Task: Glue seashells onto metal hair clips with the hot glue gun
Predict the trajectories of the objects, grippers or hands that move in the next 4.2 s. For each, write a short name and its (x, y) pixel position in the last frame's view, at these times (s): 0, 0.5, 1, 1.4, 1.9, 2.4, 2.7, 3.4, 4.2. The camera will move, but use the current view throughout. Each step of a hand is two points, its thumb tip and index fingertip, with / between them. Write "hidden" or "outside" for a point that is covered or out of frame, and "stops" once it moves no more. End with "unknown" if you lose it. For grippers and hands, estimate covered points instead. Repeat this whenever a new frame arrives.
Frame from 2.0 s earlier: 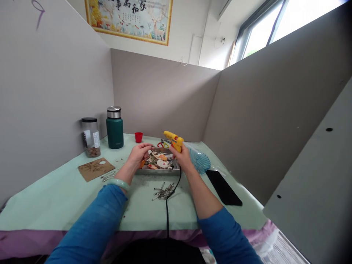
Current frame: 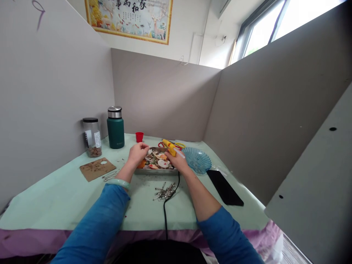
yellow hot glue gun: (169, 147) (173, 143) (175, 142) (175, 142) (173, 144) (173, 145) (170, 146) stops
metal hair clip: (149, 147) (162, 151) (163, 151) (159, 148) (153, 146) stops
left hand: (151, 150)/(149, 149) (163, 153)/(161, 153) (167, 153)/(164, 152) (162, 150)/(160, 151) (154, 145)/(151, 146) stops
right hand: (165, 152)/(167, 153) (165, 151)/(167, 148) (166, 151)/(168, 147) (167, 149)/(168, 147) (167, 149)/(165, 155) (169, 150)/(168, 155) (166, 151)/(165, 159) stops

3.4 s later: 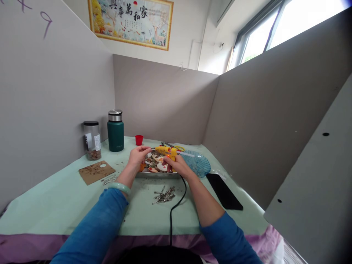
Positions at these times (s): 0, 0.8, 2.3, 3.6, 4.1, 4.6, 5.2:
yellow hot glue gun: (168, 151) (169, 150) (166, 147) (164, 162) stops
metal hair clip: (152, 149) (152, 149) (140, 145) (155, 153) (158, 156) (159, 153) (155, 151)
left hand: (153, 148)/(150, 149) (152, 148)/(149, 149) (140, 144)/(140, 145) (156, 155)/(152, 154) (159, 158)/(157, 157) (161, 155)/(158, 153) (156, 153)/(152, 150)
right hand: (164, 157)/(163, 165) (165, 156)/(164, 164) (162, 147)/(160, 153) (163, 160)/(165, 155) (158, 160)/(159, 158) (160, 154)/(158, 149) (158, 153)/(155, 150)

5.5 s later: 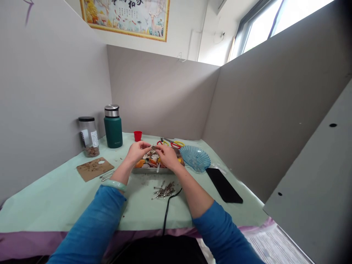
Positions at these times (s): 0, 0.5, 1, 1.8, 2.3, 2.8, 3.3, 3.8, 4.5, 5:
yellow hot glue gun: (162, 161) (162, 161) (162, 161) (162, 161) (163, 159) (170, 142) (174, 137) (168, 143) (173, 139) (173, 140)
metal hair clip: (153, 147) (156, 149) (156, 148) (157, 149) (153, 147) (148, 146) (149, 145) (149, 143) (160, 148) (161, 149)
left hand: (153, 149)/(150, 147) (158, 151)/(155, 149) (156, 149)/(153, 150) (157, 154)/(156, 151) (155, 146)/(151, 146) (150, 144)/(147, 145) (152, 145)/(148, 145) (151, 144)/(147, 144) (158, 148)/(156, 150) (161, 149)/(158, 148)
right hand: (156, 150)/(153, 147) (158, 149)/(155, 148) (160, 148)/(157, 147) (160, 150)/(158, 149) (165, 156)/(169, 153) (169, 145)/(171, 141) (169, 142)/(166, 145) (165, 149)/(162, 155) (164, 148)/(165, 147) (163, 149)/(166, 147)

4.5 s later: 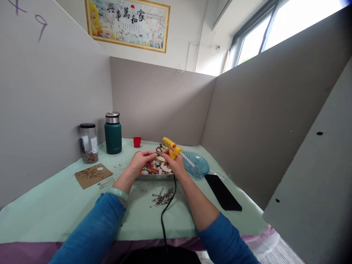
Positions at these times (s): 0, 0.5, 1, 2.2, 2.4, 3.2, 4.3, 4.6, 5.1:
metal hair clip: (159, 154) (160, 155) (160, 154) (161, 153) (162, 153) (162, 153) (161, 153) (162, 153) (149, 156)
right hand: (163, 154)/(164, 153) (162, 156)/(165, 154) (162, 156)/(165, 154) (165, 153)/(169, 149) (165, 153)/(169, 148) (165, 154)/(169, 149) (165, 154)/(168, 149) (165, 153)/(168, 149) (165, 153)/(165, 153)

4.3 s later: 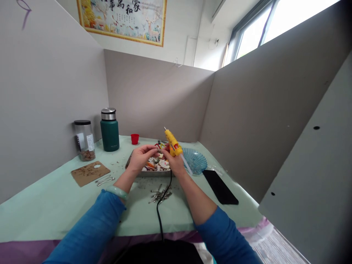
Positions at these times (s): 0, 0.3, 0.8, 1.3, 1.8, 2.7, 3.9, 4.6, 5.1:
yellow hot glue gun: (173, 143) (173, 143) (171, 144) (170, 144) (163, 149) stops
metal hair clip: (159, 150) (160, 149) (147, 153) (149, 151) (145, 148) stops
left hand: (158, 150)/(157, 149) (159, 150)/(158, 150) (150, 155)/(147, 154) (151, 151)/(148, 151) (145, 148)/(142, 148) stops
right hand: (163, 150)/(166, 145) (163, 150)/(166, 146) (162, 150)/(163, 150) (162, 149)/(163, 150) (160, 151)/(157, 159) stops

